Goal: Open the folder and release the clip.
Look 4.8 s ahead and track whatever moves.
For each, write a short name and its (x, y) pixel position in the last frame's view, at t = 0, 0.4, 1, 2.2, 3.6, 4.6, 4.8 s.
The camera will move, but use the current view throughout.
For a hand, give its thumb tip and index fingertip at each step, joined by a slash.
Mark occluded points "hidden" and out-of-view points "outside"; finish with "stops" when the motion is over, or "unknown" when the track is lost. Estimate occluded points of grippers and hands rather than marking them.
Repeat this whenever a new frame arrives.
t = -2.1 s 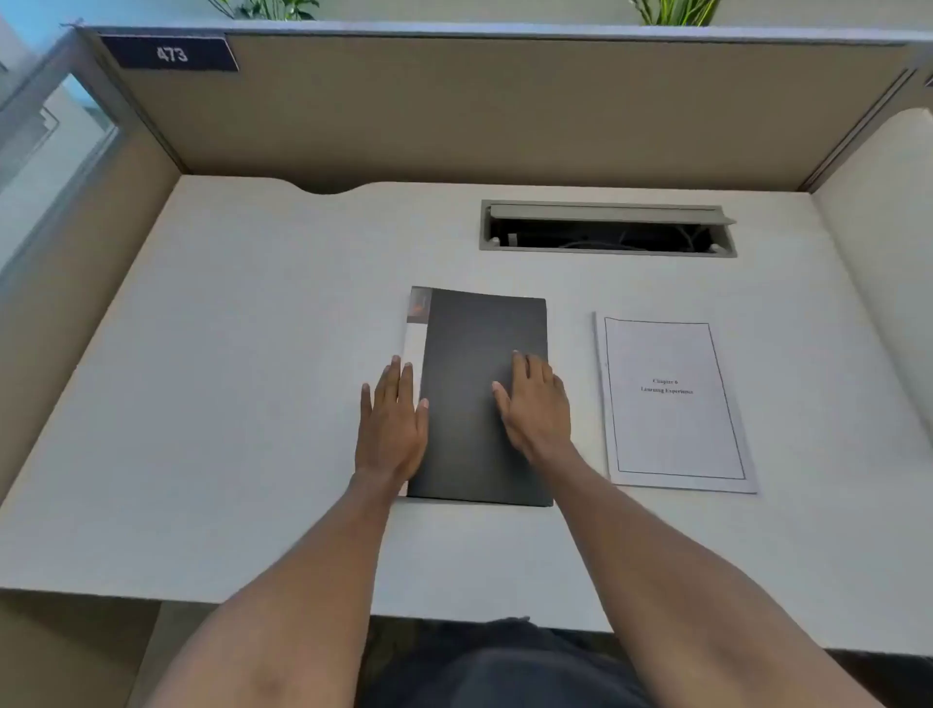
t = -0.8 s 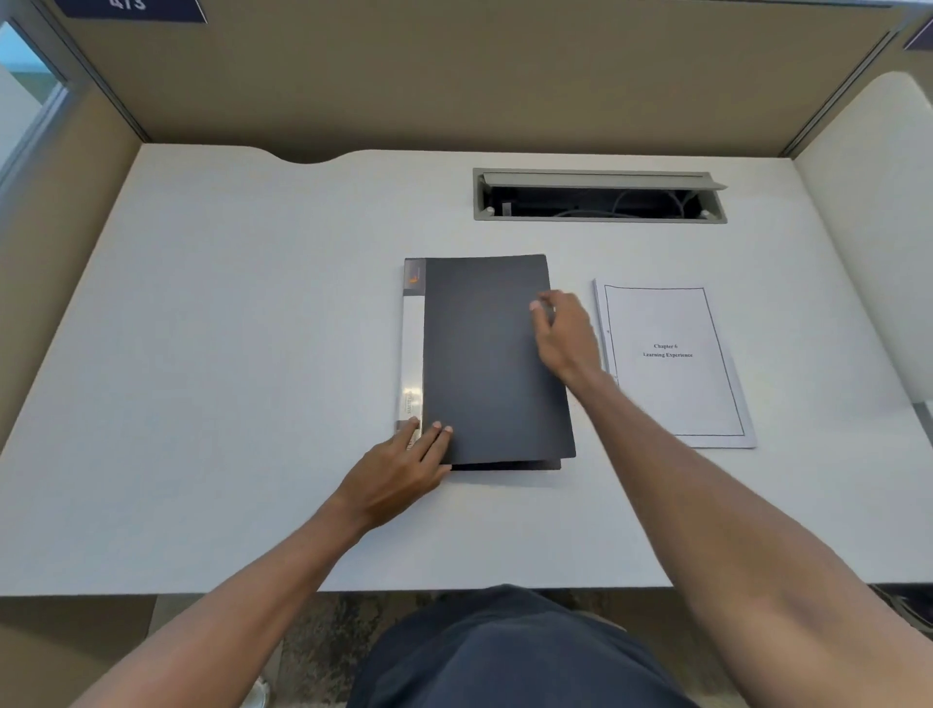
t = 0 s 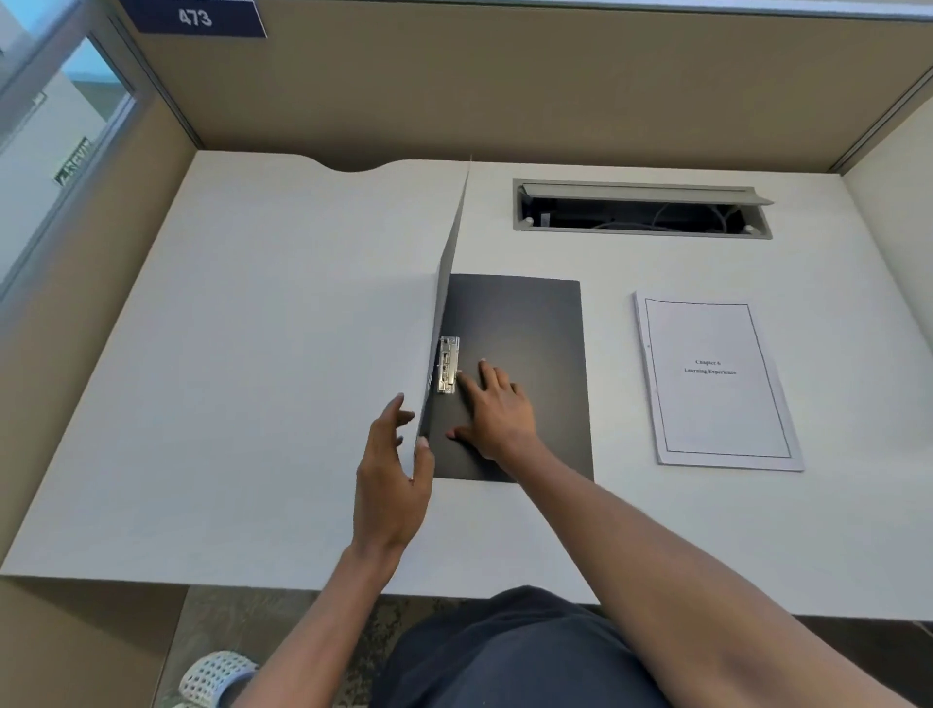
dark grey clip folder: (507, 377) (472, 374) (436, 373) stops
left hand: (422, 437)/(400, 392) (341, 397)/(305, 350) (303, 428)/(262, 400) (463, 412)/(427, 353) stops
right hand: (446, 430)/(464, 368) (447, 427)/(464, 368) (454, 430)/(468, 373) (454, 390)/(475, 360) (446, 383)/(479, 347) (451, 348)/(462, 342) (458, 330)/(459, 334)

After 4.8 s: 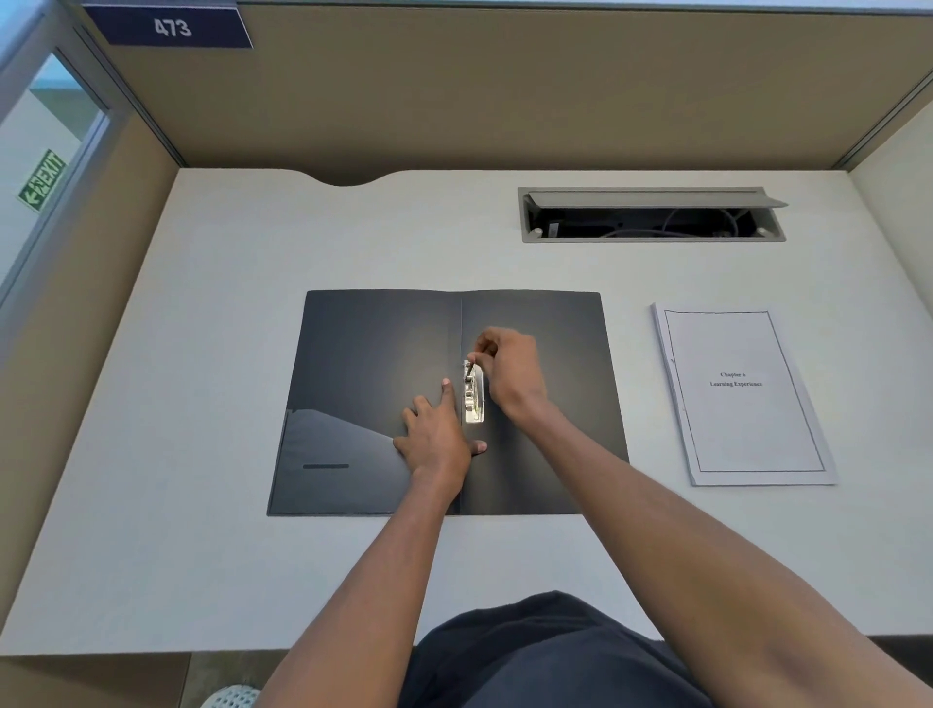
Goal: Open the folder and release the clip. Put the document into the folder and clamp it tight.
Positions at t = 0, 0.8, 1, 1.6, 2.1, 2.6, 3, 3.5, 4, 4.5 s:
white printed document: (741, 394) (741, 394) (741, 394) (741, 394) (741, 394) (741, 394) (741, 395) (739, 395) (735, 394) (715, 386)
left hand: (485, 444)/(444, 381) (482, 442)/(442, 379) (483, 442)/(443, 381) (487, 426)/(459, 397) (612, 402)/(584, 375) (694, 404)/(659, 391) (704, 405)/(690, 408) (702, 402)/(695, 408) (683, 406)/(690, 399) (659, 398)/(656, 389)
right hand: (478, 358)/(480, 363) (494, 346)/(477, 348) (497, 342)/(480, 339) (533, 358)/(525, 334) (648, 363)/(649, 336) (787, 375)/(804, 359) (799, 391)/(812, 389) (768, 409)/(806, 397) (770, 408)/(808, 395) (790, 381)/(811, 377)

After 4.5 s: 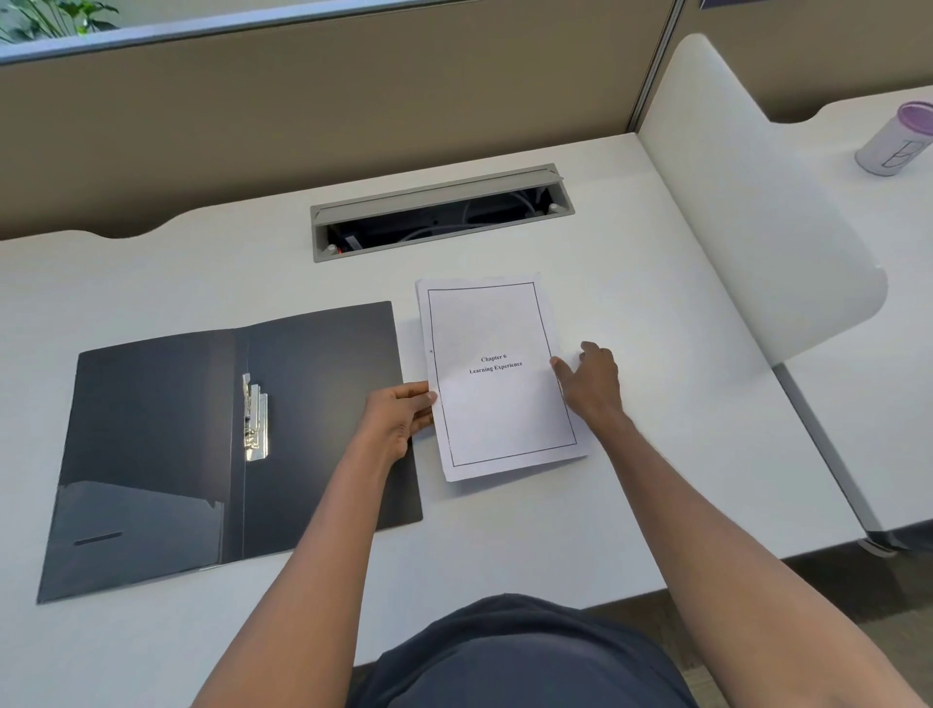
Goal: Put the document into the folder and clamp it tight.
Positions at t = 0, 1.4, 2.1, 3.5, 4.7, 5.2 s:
white printed document: (497, 375) (338, 408) (328, 414) (327, 420) stops
left hand: (436, 400)/(431, 391) (248, 480)/(224, 414) (253, 479)/(229, 414) (241, 336)/(258, 343) (232, 357)/(233, 372) (238, 377)/(228, 381)
right hand: (557, 358)/(586, 348) (394, 396)/(388, 391) (381, 402)/(380, 398) (394, 414)/(400, 412) (355, 446)/(376, 400) (352, 447)/(374, 399)

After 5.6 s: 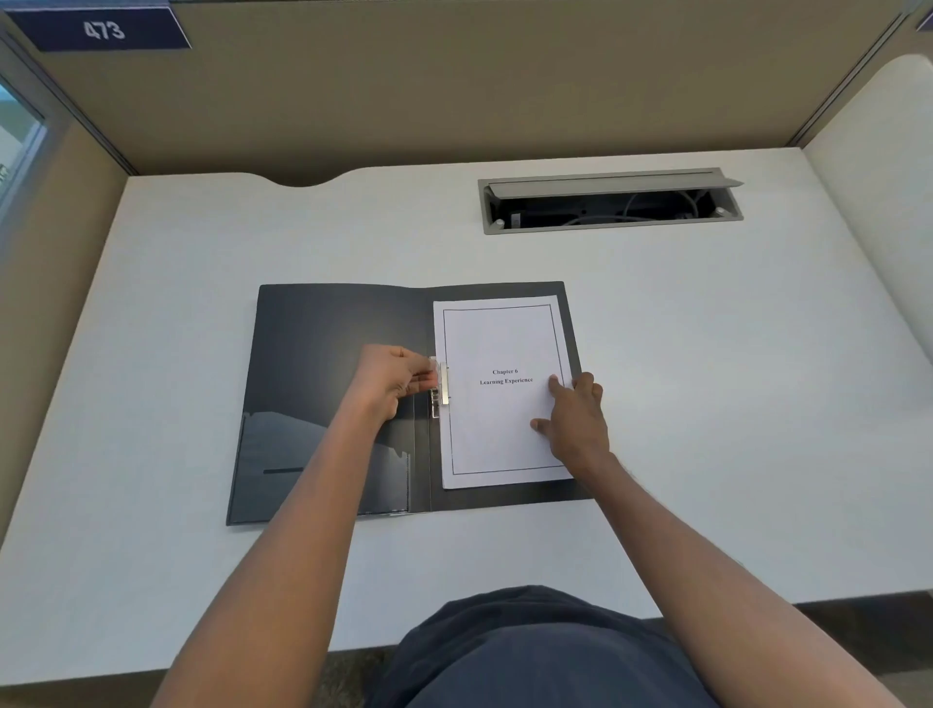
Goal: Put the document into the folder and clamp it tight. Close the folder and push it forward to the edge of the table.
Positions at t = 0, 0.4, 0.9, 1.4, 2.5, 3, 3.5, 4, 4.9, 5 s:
dark grey clip folder: (417, 397) (417, 397) (417, 397) (417, 397) (417, 397) (422, 396) (426, 396) (438, 401) (525, 392) (529, 392)
left hand: (431, 370)/(428, 369) (435, 410)/(426, 411) (442, 415)/(421, 424) (439, 414)/(422, 423) (354, 385)/(355, 375) (285, 377)/(250, 375) (243, 367)/(241, 375) (301, 300)/(306, 313) (543, 392)/(544, 312) (557, 404)/(555, 326)
right hand: (535, 417)/(557, 374) (536, 417)/(557, 375) (536, 418)/(556, 376) (536, 417)/(557, 375) (489, 417)/(509, 372) (444, 442)/(461, 393) (451, 447)/(469, 400) (439, 410)/(455, 381) (551, 336)/(557, 305) (566, 345)/(577, 318)

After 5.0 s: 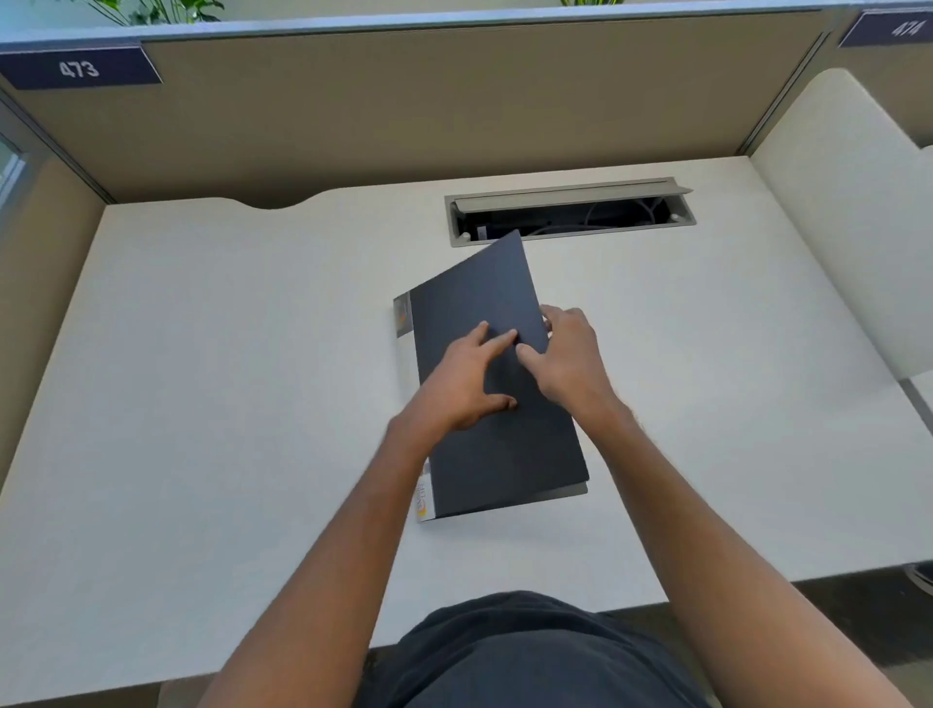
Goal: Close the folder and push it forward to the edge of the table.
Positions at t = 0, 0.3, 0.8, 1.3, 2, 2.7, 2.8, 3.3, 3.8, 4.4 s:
dark grey clip folder: (488, 391) (497, 391) (490, 397) (490, 399) (486, 402) (494, 399) (488, 400) (417, 356) (379, 280) (385, 260)
left hand: (514, 401)/(510, 327) (536, 426)/(526, 360) (532, 428)/(525, 373) (487, 405)/(485, 366) (428, 403)/(397, 388) (425, 408)/(415, 385) (418, 408)/(408, 387) (345, 363)/(337, 346) (327, 283)/(318, 275) (338, 265)/(323, 270)
right hand: (519, 344)/(529, 319) (543, 373)/(557, 351) (541, 401)/(549, 383) (523, 413)/(540, 374) (523, 416)/(538, 378) (543, 392)/(558, 362) (540, 394)/(556, 360) (463, 355)/(488, 320) (421, 277)/(441, 249) (427, 264)/(445, 246)

